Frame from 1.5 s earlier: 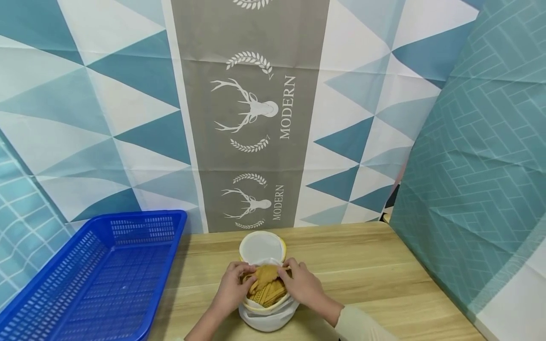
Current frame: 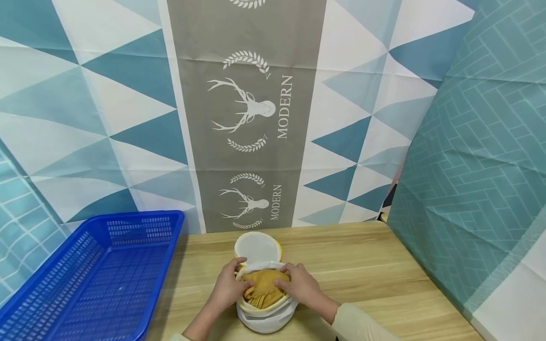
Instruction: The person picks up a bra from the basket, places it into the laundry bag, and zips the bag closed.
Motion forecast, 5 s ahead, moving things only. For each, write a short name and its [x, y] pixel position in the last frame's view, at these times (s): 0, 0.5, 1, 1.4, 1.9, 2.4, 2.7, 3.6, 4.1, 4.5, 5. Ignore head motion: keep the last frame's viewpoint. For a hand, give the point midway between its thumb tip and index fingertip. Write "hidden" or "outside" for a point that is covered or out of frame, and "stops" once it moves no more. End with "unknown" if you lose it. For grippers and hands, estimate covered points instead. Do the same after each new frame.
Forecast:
left hand: [243, 274] [241, 268] [236, 271] [254, 278] [258, 286] [265, 283] [265, 287] [264, 289] [263, 284] [261, 270] [244, 254]
right hand: [271, 280] [273, 283] [273, 285] [273, 285] [273, 282] [278, 281] [279, 277] [275, 280] [280, 271] [280, 267] [285, 256]

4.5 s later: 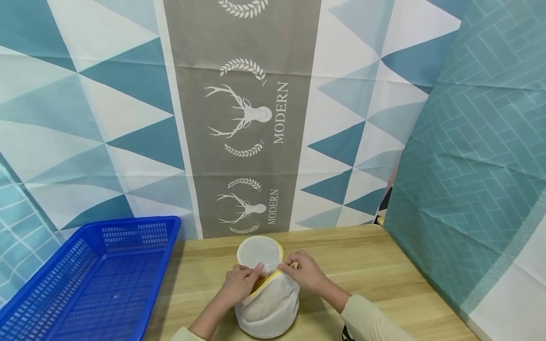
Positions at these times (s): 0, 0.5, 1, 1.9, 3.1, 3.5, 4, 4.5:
left hand: [258, 274] [242, 258] [227, 255] [228, 257] [236, 256] [240, 258] [237, 254] [234, 248]
right hand: [277, 271] [283, 260] [286, 257] [282, 263] [275, 261] [274, 260] [281, 249] [280, 244]

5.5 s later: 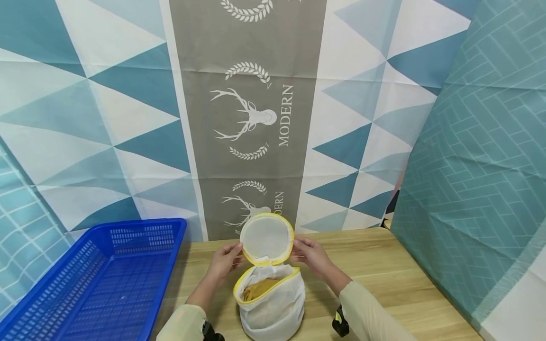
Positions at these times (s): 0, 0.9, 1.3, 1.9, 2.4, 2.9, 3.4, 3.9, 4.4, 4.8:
left hand: [235, 248] [235, 253] [235, 255] [234, 261] [234, 263] [233, 264] [236, 268] [239, 271] stops
right hand: [288, 243] [289, 248] [291, 250] [291, 255] [292, 261] [293, 267] [295, 273] [291, 264] [283, 263] [276, 266]

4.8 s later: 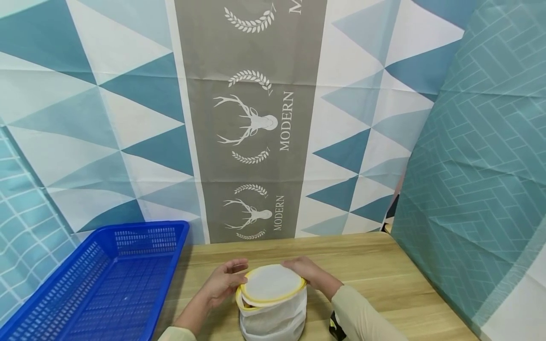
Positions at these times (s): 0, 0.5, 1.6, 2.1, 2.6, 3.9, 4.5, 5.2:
left hand: [242, 272] [243, 272] [258, 263] [257, 268] [256, 270] [255, 261] stops
right hand: [276, 268] [272, 269] [272, 268] [272, 267] [271, 264] [264, 266] [266, 265] [267, 260]

